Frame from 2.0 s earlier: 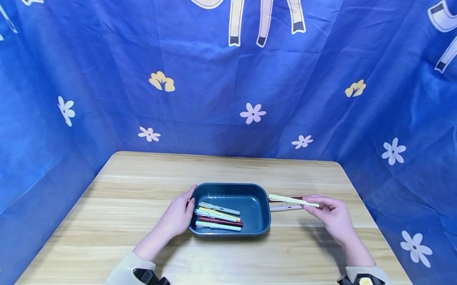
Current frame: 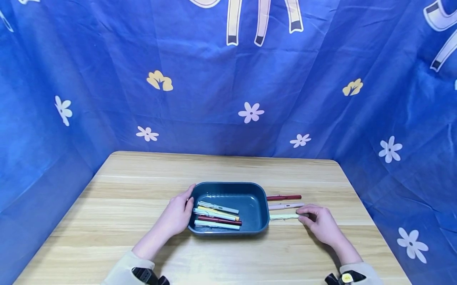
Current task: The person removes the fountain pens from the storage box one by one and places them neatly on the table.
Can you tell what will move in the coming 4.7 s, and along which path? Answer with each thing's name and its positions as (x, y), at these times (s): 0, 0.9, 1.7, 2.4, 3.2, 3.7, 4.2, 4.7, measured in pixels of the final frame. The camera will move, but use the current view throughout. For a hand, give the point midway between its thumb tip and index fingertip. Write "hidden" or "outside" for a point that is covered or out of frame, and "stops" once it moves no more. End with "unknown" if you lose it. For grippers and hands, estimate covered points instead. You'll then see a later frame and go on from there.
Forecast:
gray-blue fountain pen: (218, 207) (218, 207) (218, 207) (218, 207) (218, 207) (217, 205) (217, 201) (221, 197)
right hand: (286, 217) (273, 200) (240, 198) (218, 204) (215, 208) (214, 206) (213, 201) (217, 196)

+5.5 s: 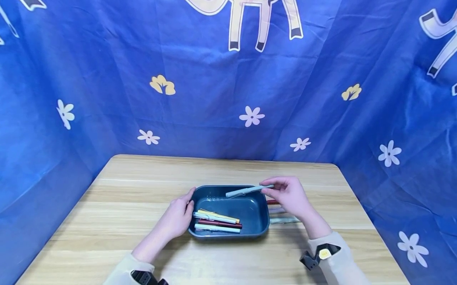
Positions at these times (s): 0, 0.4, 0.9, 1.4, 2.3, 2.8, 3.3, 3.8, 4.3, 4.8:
gray-blue fountain pen: (249, 190) (275, 192) (298, 201) (302, 214) (295, 228) stops
right hand: (249, 189) (274, 192) (298, 203) (301, 217) (290, 231) (289, 231) (289, 227) (278, 212) (255, 204) (229, 204)

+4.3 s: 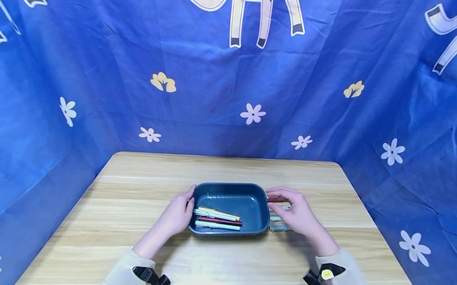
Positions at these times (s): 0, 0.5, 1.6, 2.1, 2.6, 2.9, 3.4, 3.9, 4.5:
light blue fountain pen: (215, 215) (215, 215) (214, 215) (216, 209) (226, 203) (235, 200) (251, 199) (265, 205) (283, 217)
right hand: (255, 202) (229, 202) (210, 216) (212, 209) (222, 202) (232, 199) (249, 200) (265, 207) (283, 220)

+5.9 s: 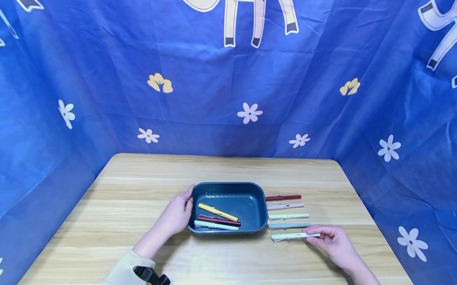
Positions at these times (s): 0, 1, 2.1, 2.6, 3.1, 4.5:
light blue fountain pen: (296, 236) (290, 235) (285, 236) stops
right hand: (296, 238) (289, 239) (268, 215) (242, 207) (224, 205) (212, 216)

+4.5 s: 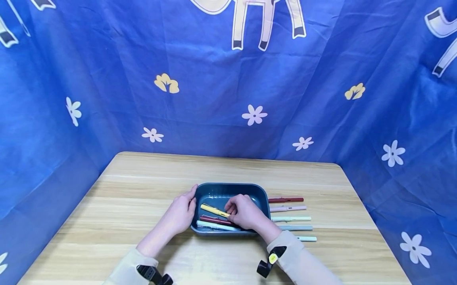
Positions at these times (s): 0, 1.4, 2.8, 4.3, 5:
yellow fountain pen: (220, 212) (224, 206) (256, 199) (295, 229) (301, 242)
right hand: (215, 216) (218, 206) (253, 200) (298, 232) (303, 245)

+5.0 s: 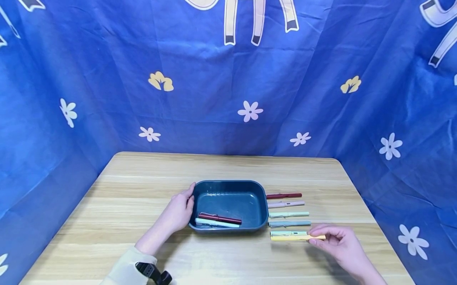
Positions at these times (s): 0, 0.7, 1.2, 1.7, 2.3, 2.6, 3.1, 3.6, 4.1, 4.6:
yellow fountain pen: (298, 237) (293, 245) (293, 245) (293, 245) (285, 245) stops
right hand: (300, 240) (295, 249) (292, 249) (292, 247) (288, 231) (278, 223) (264, 213) (248, 208) (232, 209) (222, 212)

